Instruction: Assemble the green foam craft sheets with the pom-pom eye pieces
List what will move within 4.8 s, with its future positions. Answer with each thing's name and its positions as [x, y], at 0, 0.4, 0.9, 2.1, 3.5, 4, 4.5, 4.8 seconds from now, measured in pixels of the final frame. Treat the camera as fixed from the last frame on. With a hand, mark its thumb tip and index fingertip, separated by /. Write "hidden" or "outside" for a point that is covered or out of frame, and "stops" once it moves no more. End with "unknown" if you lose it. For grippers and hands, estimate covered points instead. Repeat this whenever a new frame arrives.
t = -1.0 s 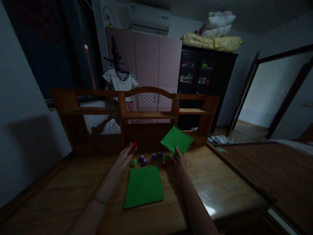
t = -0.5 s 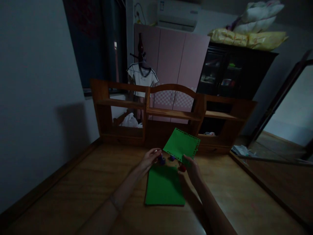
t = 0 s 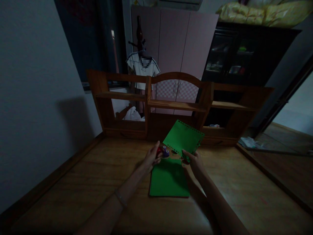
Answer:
green sheet with punched border: [183, 138] [184, 138] [186, 138] [181, 139] [182, 140] [180, 142] stops
small red craft punch: [159, 151] [160, 149] [165, 149] [166, 152] stops
left hand: [159, 142]/[162, 152] [160, 144]/[163, 145] [165, 150]/[165, 146] [166, 153]/[166, 149] [169, 158]/[171, 152] stops

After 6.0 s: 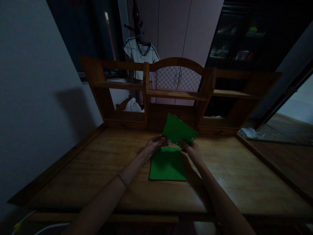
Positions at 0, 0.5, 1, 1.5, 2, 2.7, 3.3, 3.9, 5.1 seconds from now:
right hand: [182, 140]/[181, 140] [181, 140]/[181, 143] [180, 141]/[180, 143] [180, 141]/[180, 142] [180, 141]/[180, 142] [180, 141]/[179, 142] [179, 141]/[178, 141] [182, 140]/[181, 140] [188, 137]/[189, 134]

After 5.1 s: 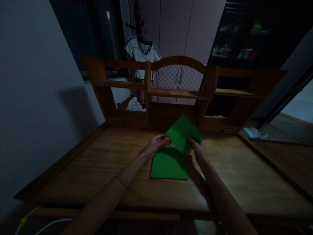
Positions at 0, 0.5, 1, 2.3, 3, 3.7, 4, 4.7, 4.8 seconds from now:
green sheet with punched border: [183, 134] [184, 134] [183, 135] [174, 163] [177, 177] stops
small red craft punch: [166, 139] [166, 139] [167, 141] [165, 146] [166, 152] [166, 150] stops
left hand: [169, 140]/[167, 138] [168, 140]/[168, 138] [170, 143]/[168, 140] [165, 146]/[168, 145] [168, 155]/[169, 155] [169, 153]/[168, 153] [170, 153]/[170, 152] stops
right hand: [189, 136]/[190, 133] [190, 137]/[190, 134] [189, 137]/[190, 134] [188, 140]/[182, 141] [176, 155]/[176, 157] [175, 154]/[177, 156] [174, 152]/[175, 154] stops

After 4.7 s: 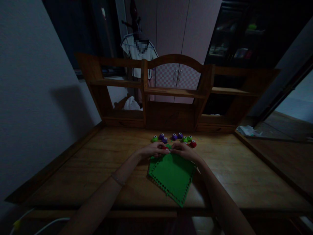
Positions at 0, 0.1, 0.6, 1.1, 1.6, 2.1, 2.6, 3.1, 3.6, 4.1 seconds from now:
small red craft punch: [166, 150] [166, 150] [165, 149] [165, 150] [165, 150] [164, 148] [165, 147] [166, 148] [165, 148] [162, 144]
left hand: [169, 154]/[167, 151] [169, 152]/[168, 151] [167, 151]/[167, 149] [167, 151]/[167, 149] [168, 151]/[168, 149] [168, 151]/[166, 150] [167, 149]/[167, 148] [168, 147]/[169, 149] [167, 148]/[168, 148] [164, 141]/[166, 144]
right hand: [171, 151]/[171, 152] [171, 151]/[171, 152] [171, 151]/[171, 152] [171, 151]/[171, 152] [171, 149]/[171, 152] [171, 148]/[172, 152] [170, 153]/[174, 154] [170, 155]/[175, 156] stops

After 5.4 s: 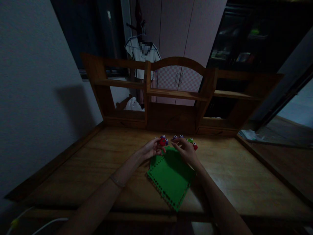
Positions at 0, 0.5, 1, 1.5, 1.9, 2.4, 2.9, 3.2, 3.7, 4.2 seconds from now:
green sheet with punched border: [172, 176] [172, 176] [172, 176] [172, 177] [172, 177] [167, 170] stops
left hand: [161, 138]/[167, 145] [166, 141]/[168, 141] [165, 139]/[168, 141] [163, 138]/[165, 139] [166, 144]/[167, 139] [162, 137]/[164, 134] [163, 139]/[165, 137] stops
right hand: [175, 144]/[174, 143] [173, 145]/[173, 143] [174, 145]/[175, 148] [173, 163]/[176, 153] [175, 166]/[181, 162] [171, 149]/[173, 153] [170, 150]/[174, 156] stops

